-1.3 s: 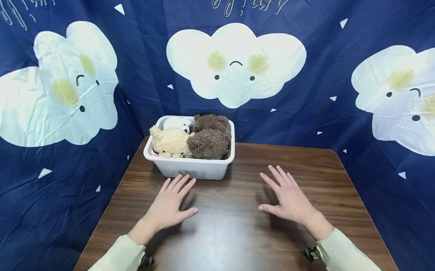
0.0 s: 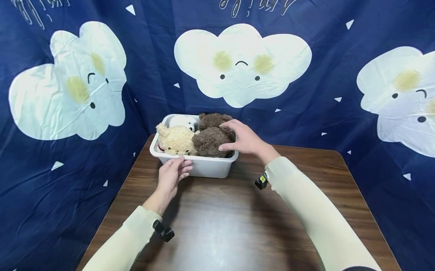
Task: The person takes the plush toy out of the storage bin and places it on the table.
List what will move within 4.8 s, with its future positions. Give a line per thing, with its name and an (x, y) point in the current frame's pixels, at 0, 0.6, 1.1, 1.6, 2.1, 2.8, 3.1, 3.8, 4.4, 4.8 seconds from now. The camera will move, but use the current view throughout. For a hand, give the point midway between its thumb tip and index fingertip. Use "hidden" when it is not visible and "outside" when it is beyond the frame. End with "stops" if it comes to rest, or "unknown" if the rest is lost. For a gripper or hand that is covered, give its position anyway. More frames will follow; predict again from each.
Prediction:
brown teddy bear in beige shirt: (212, 144) (211, 143) (211, 143) (209, 142) (212, 134) (229, 106) (259, 97) (270, 131) (268, 137) (268, 138)
right hand: (213, 136) (208, 138) (210, 136) (208, 133) (208, 122) (241, 82) (271, 73) (279, 108) (274, 119) (273, 120)

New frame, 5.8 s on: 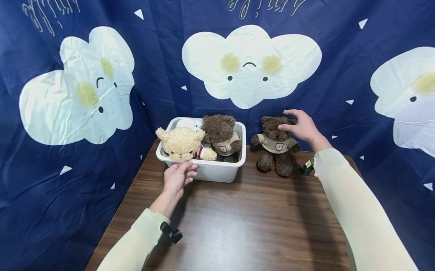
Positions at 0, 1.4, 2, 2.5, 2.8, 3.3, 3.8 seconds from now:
brown teddy bear in beige shirt: (222, 137) (219, 138) (219, 140) (222, 136) (223, 133) (229, 126) (242, 116)
right hand: (277, 119) (212, 126) (215, 128) (219, 124) (222, 120) (236, 106) (259, 99)

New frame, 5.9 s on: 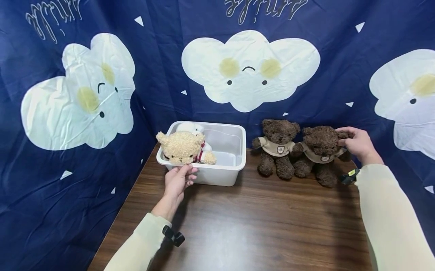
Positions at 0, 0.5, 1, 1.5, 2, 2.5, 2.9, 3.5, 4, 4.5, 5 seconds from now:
cream teddy bear in striped sweater: (183, 148) (183, 148) (183, 148) (183, 148) (183, 148) (183, 148) (183, 148) (182, 148) (181, 148) (185, 146) (190, 137)
right hand: (332, 137) (334, 134) (330, 132) (325, 129) (296, 120) (237, 132) (203, 136) (183, 144) (183, 144) (186, 138) (196, 122)

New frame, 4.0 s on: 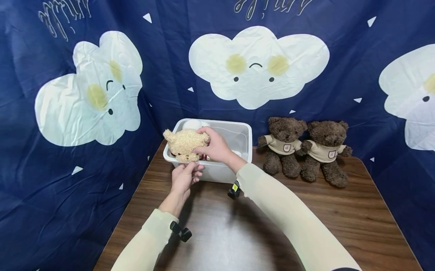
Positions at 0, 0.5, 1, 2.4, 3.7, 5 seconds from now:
cream teddy bear in striped sweater: (188, 145) (191, 143) (197, 134) (298, 143) (286, 172) (286, 167)
right hand: (189, 141) (193, 135) (203, 119) (320, 124) (294, 158) (289, 148)

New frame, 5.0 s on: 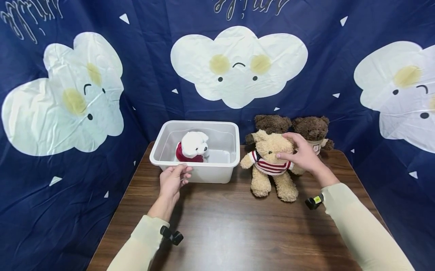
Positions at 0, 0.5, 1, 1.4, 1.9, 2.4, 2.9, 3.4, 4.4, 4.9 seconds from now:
cream teddy bear in striped sweater: (273, 163) (273, 170) (273, 172) (271, 172) stops
right hand: (275, 145) (272, 150) (272, 150) (272, 148) (265, 141) (234, 134) (197, 138) (189, 141) (186, 150) (188, 147)

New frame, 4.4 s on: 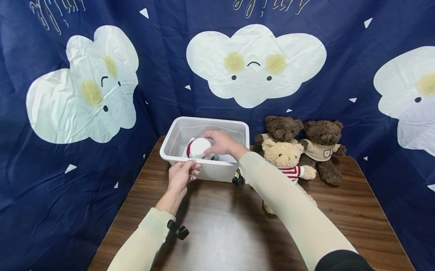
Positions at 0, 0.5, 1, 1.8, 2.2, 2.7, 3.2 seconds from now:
white plush bear in red vest: (199, 148) (204, 149) (209, 143) (234, 124) (269, 123) (311, 133) (343, 156)
right hand: (196, 147) (197, 144) (204, 134) (236, 110) (274, 106) (322, 118) (357, 143)

